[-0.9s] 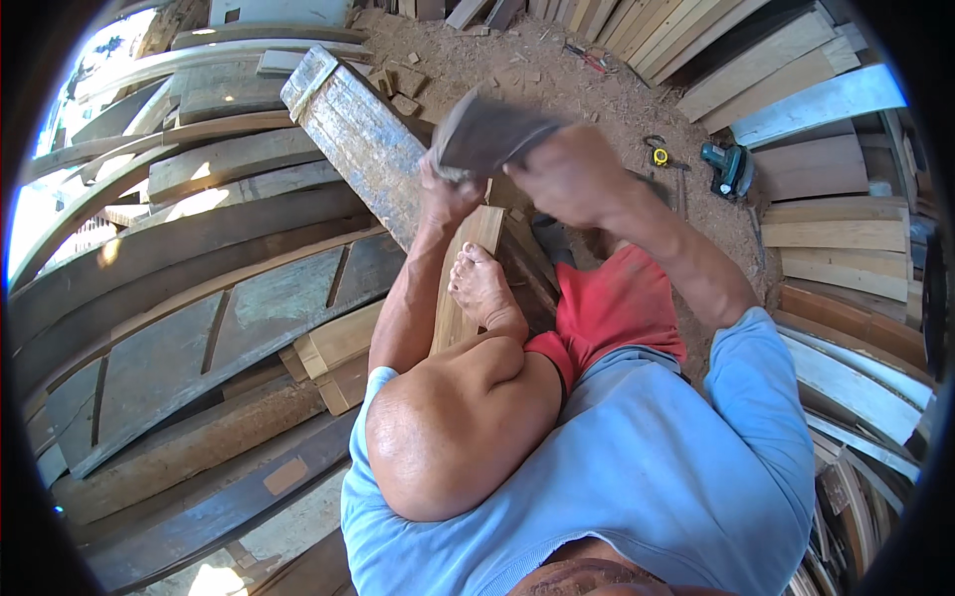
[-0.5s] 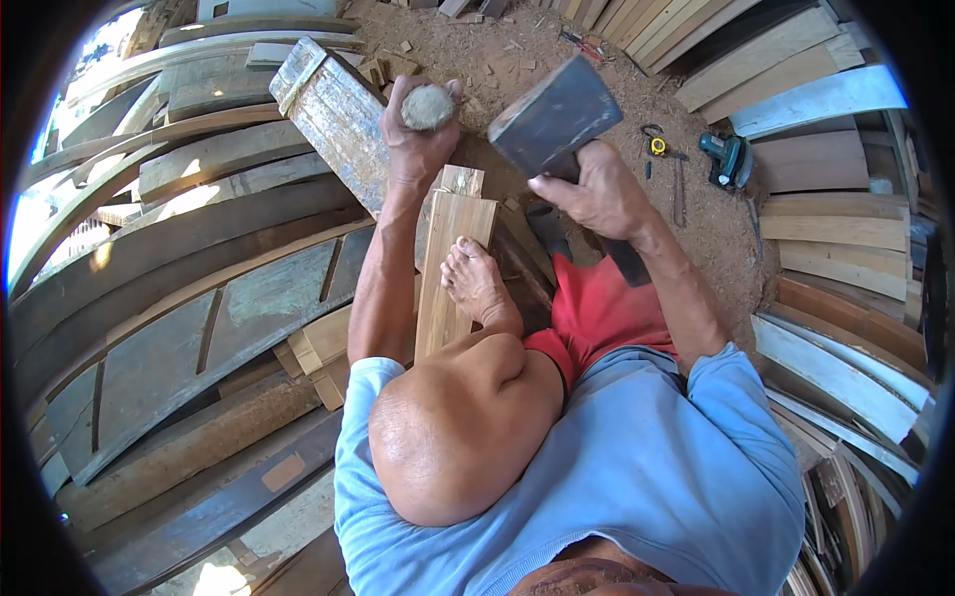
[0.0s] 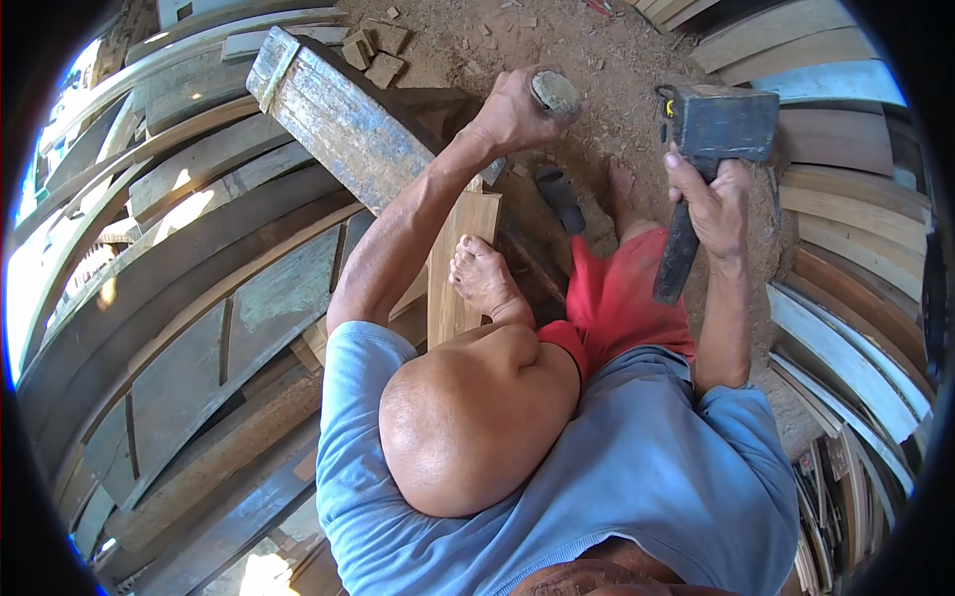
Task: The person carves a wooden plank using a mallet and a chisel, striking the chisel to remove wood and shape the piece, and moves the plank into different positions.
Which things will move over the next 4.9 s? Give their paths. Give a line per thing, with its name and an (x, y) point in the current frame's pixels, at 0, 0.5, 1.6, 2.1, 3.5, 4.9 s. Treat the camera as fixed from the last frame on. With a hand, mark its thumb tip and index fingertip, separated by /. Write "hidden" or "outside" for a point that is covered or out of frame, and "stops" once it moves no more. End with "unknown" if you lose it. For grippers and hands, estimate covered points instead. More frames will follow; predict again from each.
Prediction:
dark block-headed mallet: (712, 140) (654, 126) (722, 127) (631, 122) (607, 157) (695, 187)
chisel with worn round-ended handle: (546, 98) (580, 137) (564, 122) (558, 134) (623, 208) (682, 235)
light wooden plank with notched end: (451, 283) (451, 283) (451, 283) (451, 283) (442, 285) (453, 176)
left hand: (584, 109)/(564, 94) (592, 159)/(595, 122) (586, 140)/(576, 118) (582, 149)/(574, 123) (469, 212)/(465, 185) (413, 255)/(413, 216)
right hand: (669, 157)/(672, 152) (633, 144)/(635, 131) (663, 124)/(663, 130) (611, 141)/(611, 125) (605, 167)/(590, 165) (690, 198)/(670, 190)

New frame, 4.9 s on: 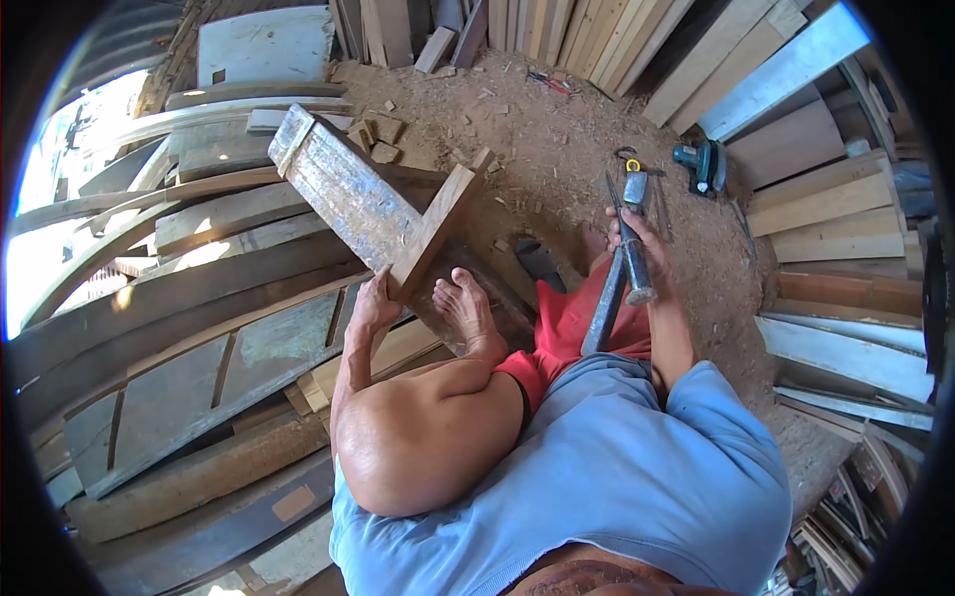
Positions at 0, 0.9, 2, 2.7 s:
dark block-headed mallet: (633, 203) (627, 206) (616, 200) (581, 205)
chisel with worn round-ended handle: (631, 249) (628, 254) (616, 268) (587, 277)
light wooden plank with notched end: (433, 228) (408, 257) (370, 254) (371, 253)
left hand: (399, 299)/(401, 267) (377, 252)/(384, 234) (409, 271)/(421, 255) (410, 273)/(423, 258)
right hand: (629, 212)/(613, 213) (624, 207)/(606, 206) (602, 217)/(584, 208) (569, 231)/(553, 220)

